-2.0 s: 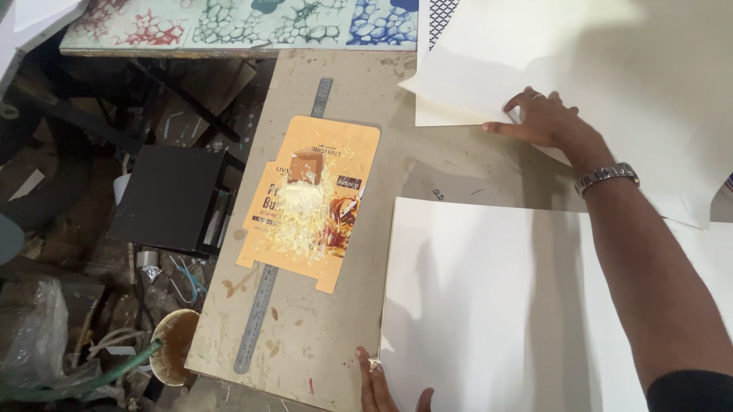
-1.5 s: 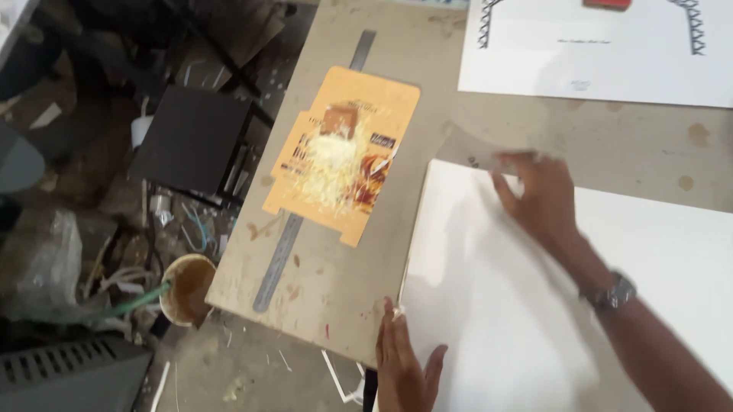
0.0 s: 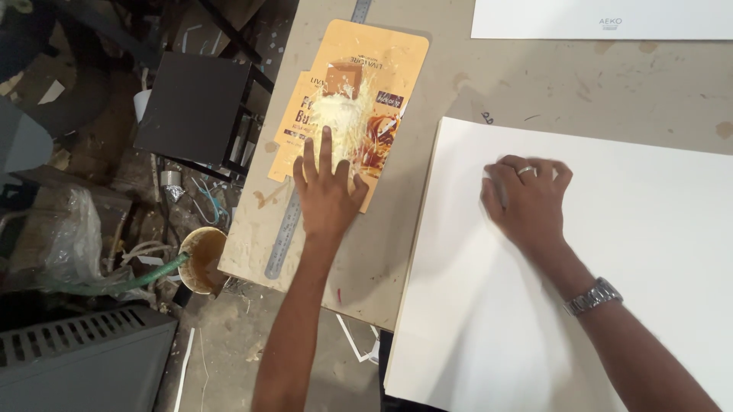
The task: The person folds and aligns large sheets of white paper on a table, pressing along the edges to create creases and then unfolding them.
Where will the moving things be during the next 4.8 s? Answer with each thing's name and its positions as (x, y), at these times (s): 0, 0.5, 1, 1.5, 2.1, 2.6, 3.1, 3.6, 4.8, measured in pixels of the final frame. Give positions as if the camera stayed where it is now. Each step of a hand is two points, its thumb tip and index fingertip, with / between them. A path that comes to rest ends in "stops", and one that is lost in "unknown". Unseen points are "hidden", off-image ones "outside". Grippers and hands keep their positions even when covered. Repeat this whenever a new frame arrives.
left hand: (353, 174)/(343, 163) (399, 176)/(409, 148) (434, 134)/(442, 117) (432, 142)/(439, 134) (431, 140)/(443, 124) (418, 211)/(431, 195) (405, 312)/(419, 298) (392, 397)/(402, 395) (416, 137)/(447, 116)
right hand: (488, 184)/(490, 170) (486, 182)/(496, 159) (489, 184)/(499, 164) (490, 183)/(500, 163) (490, 184)/(501, 165) (489, 180)/(504, 162) (495, 182)/(511, 167) (504, 186)/(523, 171) (482, 183)/(508, 154)

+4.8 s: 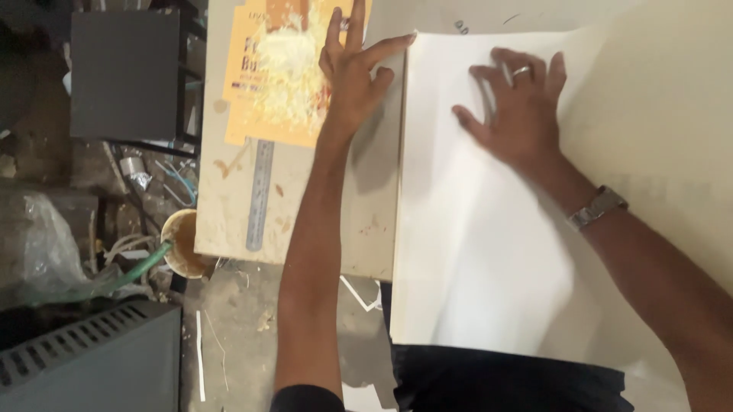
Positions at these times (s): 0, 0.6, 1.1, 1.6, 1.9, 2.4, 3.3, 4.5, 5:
large white printed paper sheet: (573, 195) (573, 195) (573, 195) (573, 195) (573, 195) (573, 195) (595, 205) (641, 128) outside
left hand: (379, 77)/(408, 44) (383, 153)/(405, 138) (383, 264)/(401, 264) (386, 337)/(406, 346) (390, 324)/(405, 326) (393, 142)/(413, 129) (513, 369)/(522, 299) (364, 313)/(298, 301) (494, 278)/(457, 238)
right hand: (459, 113)/(482, 74) (454, 111)/(476, 74) (464, 107)/(479, 72) (477, 107)/(494, 87) (476, 111)/(487, 82) (465, 107)/(479, 76) (525, 72)/(521, 74) (571, 194)/(566, 145) outside

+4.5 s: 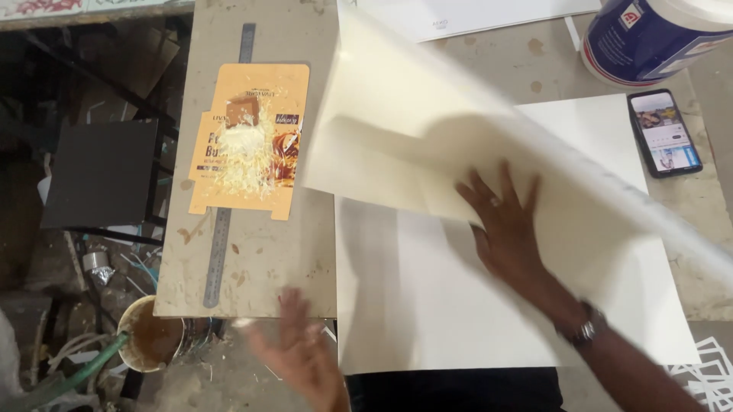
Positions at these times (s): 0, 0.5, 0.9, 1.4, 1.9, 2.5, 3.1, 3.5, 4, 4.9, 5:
large white printed paper sheet: (493, 166) (472, 34) (480, 3) (474, 5) (414, 13) (414, 13) (414, 13) (414, 13) (414, 13) hidden hidden
left hand: (307, 326)/(247, 321) (426, 302)/(389, 263) (439, 322)/(408, 283) (442, 317)/(411, 273) (441, 306)/(417, 260) (325, 214)/(298, 187) (279, 145)/(262, 128) (283, 168)/(272, 158) (285, 193)/(285, 176) (351, 137)/(353, 124) (352, 135)/(354, 123)
right hand: (473, 225)/(460, 187) (421, 66)/(422, 60) (417, 48)/(427, 48) (418, 61)/(432, 57) (429, 83)/(431, 69) (396, 149)/(400, 132) (398, 146)/(402, 129) (399, 146)/(403, 128) (400, 144)/(405, 130) (406, 148)/(410, 131) (406, 147)/(411, 130)

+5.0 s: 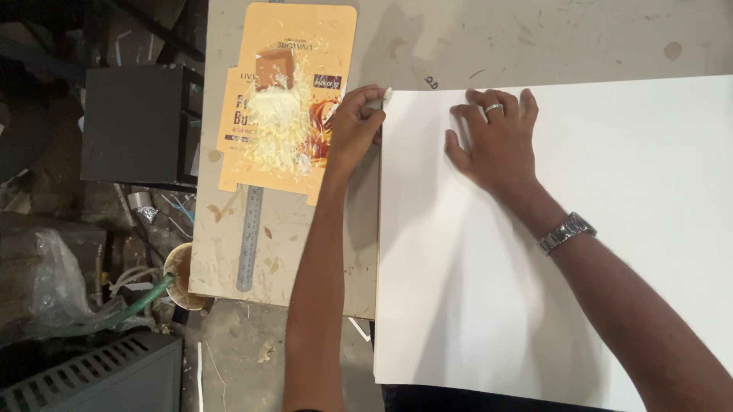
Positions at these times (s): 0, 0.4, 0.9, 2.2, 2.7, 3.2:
left hand: (383, 113)/(386, 95) (380, 122)/(386, 110) (381, 112)/(387, 94) (377, 305)/(389, 294) (383, 379)/(388, 382) (359, 186)/(371, 153)
right hand: (450, 136)/(458, 112) (452, 136)/(459, 114) (452, 138)/(460, 116) (477, 139)/(478, 123) unknown

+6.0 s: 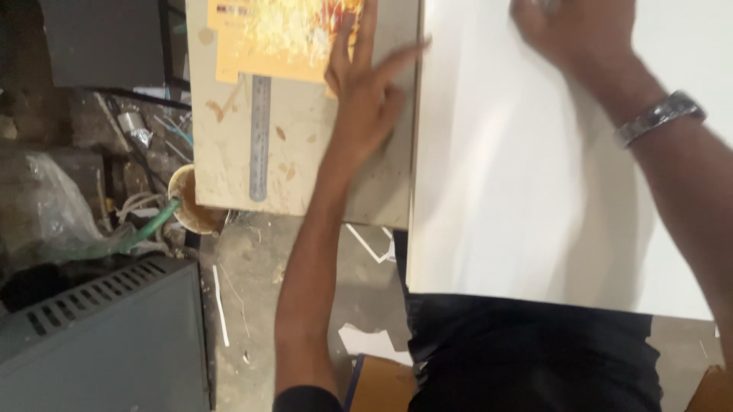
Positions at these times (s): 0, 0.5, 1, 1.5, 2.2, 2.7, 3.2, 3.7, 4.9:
large white printed paper sheet: (578, 149) (578, 149) (578, 149) (578, 149) (653, 167) outside outside outside outside
left hand: (391, 95)/(425, 53) outside (412, 173)/(418, 166) (473, 338)/(485, 311) (510, 321)/(490, 273) (420, 315)/(372, 310) (327, 59)/(297, 29) (328, 40)/(311, 21) (382, 89)/(392, 55)
right hand: (518, 1)/(545, 0) (526, 12)/outside (523, 14)/outside (534, 19)/(528, 15) (551, 336)/(559, 263) outside outside outside (519, 11)/outside

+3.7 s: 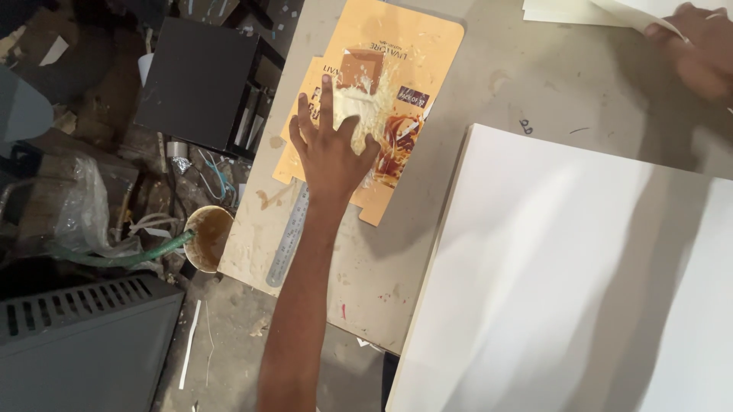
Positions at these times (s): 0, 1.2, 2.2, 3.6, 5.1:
large white printed paper sheet: (664, 11) (713, 27) hidden hidden hidden
left hand: (365, 140)/(355, 121) (400, 209)/(417, 180) (448, 153)/(459, 141) (435, 205)/(451, 199) (377, 397)/(380, 404)
right hand: (654, 25)/(663, 37) (537, 174)/(543, 161) (540, 175)/(547, 163) (545, 170)/(552, 164) unknown

